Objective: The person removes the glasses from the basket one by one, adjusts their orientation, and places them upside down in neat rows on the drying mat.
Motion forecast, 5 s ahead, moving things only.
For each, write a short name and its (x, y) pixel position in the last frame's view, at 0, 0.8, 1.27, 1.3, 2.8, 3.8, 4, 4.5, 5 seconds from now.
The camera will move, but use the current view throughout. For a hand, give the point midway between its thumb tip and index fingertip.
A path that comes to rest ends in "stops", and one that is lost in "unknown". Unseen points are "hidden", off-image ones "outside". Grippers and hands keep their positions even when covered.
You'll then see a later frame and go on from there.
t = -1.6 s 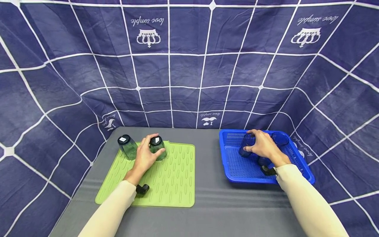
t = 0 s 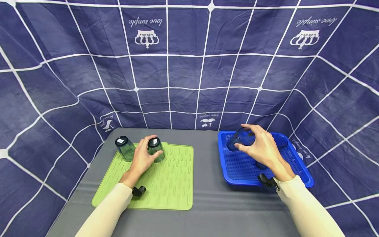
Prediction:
dark translucent drinking glass: (241, 140) (230, 143) (226, 145) (225, 145) (215, 151) (211, 153) (209, 155) (205, 157) (204, 160)
left hand: (155, 145) (154, 144) (155, 142) (155, 142) (172, 145) (182, 152) (184, 154) (191, 159) (196, 161)
right hand: (239, 136) (229, 140) (225, 143) (224, 143) (217, 149) (214, 152) (213, 153) (211, 156) (212, 159)

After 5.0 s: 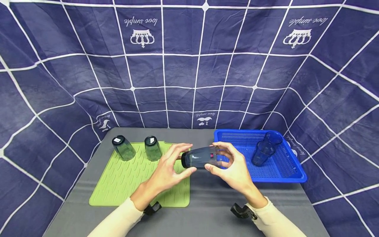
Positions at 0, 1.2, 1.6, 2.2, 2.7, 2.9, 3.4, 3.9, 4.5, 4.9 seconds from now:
dark translucent drinking glass: (200, 157) (199, 155) (197, 155) (194, 155) (190, 155) (190, 155) (188, 157) (187, 158) (190, 155) (188, 153)
left hand: (192, 159) (193, 159) (190, 159) (186, 155) (183, 151) (183, 151) (182, 150) (185, 151) (188, 150) (187, 148)
right hand: (208, 156) (207, 155) (207, 155) (203, 156) (197, 160) (196, 161) (193, 163) (191, 164) (197, 160) (207, 155)

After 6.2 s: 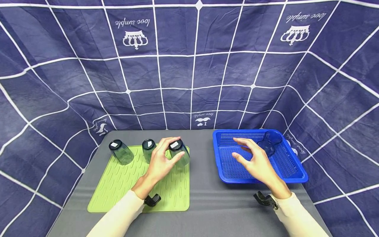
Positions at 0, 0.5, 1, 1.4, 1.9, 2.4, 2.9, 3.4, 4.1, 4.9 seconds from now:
dark translucent drinking glass: (265, 150) (265, 150) (265, 150) (265, 150) (265, 150) (265, 150) (265, 150) (261, 154) (261, 154) (259, 157)
right hand: (233, 148) (242, 145) (252, 141) (259, 140) (261, 142) (262, 144) (262, 146) (260, 149) (260, 150) (259, 153)

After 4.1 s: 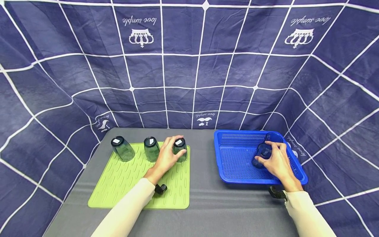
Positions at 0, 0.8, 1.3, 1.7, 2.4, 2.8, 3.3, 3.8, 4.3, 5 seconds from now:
dark translucent drinking glass: (262, 155) (261, 157) (258, 155) (256, 152) (250, 149) (246, 147) (237, 149) (230, 152) (220, 153) (207, 155)
left hand: (182, 145) (182, 145) (182, 145) (182, 145) (181, 144) (182, 142) (184, 142) (188, 145) (196, 151) (201, 158)
right hand: (261, 151) (260, 153) (257, 151) (255, 148) (250, 146) (246, 145) (236, 146) (230, 148) (223, 150) (213, 151)

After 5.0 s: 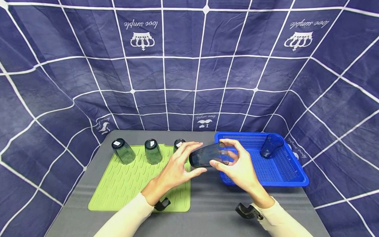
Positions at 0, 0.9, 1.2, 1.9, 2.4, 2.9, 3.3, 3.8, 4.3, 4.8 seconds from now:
dark translucent drinking glass: (208, 156) (202, 156) (199, 156) (198, 159) (197, 159) (197, 163) (194, 162) (189, 162) (179, 160) (168, 159)
left hand: (203, 159) (198, 160) (194, 159) (190, 154) (195, 155) (197, 157) (194, 156) (188, 157) (178, 155) (167, 154)
right hand: (214, 153) (209, 153) (209, 155) (202, 166) (198, 169) (198, 172) (198, 169) (204, 164) (216, 158) (230, 153)

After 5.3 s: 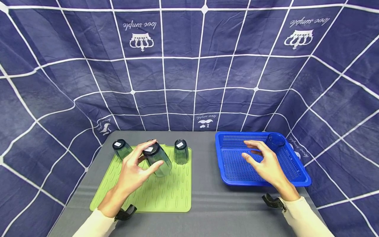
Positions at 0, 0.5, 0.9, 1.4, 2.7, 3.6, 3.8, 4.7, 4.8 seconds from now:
dark translucent drinking glass: (158, 159) (146, 159) (139, 160) (133, 162) (118, 167) (116, 168) stops
left hand: (155, 153) (143, 153) (136, 155) (129, 156) (114, 161) (112, 163) stops
right hand: (243, 150) (251, 147) (255, 145) (260, 143) (272, 140) (278, 138) (278, 139) (275, 140) (275, 140)

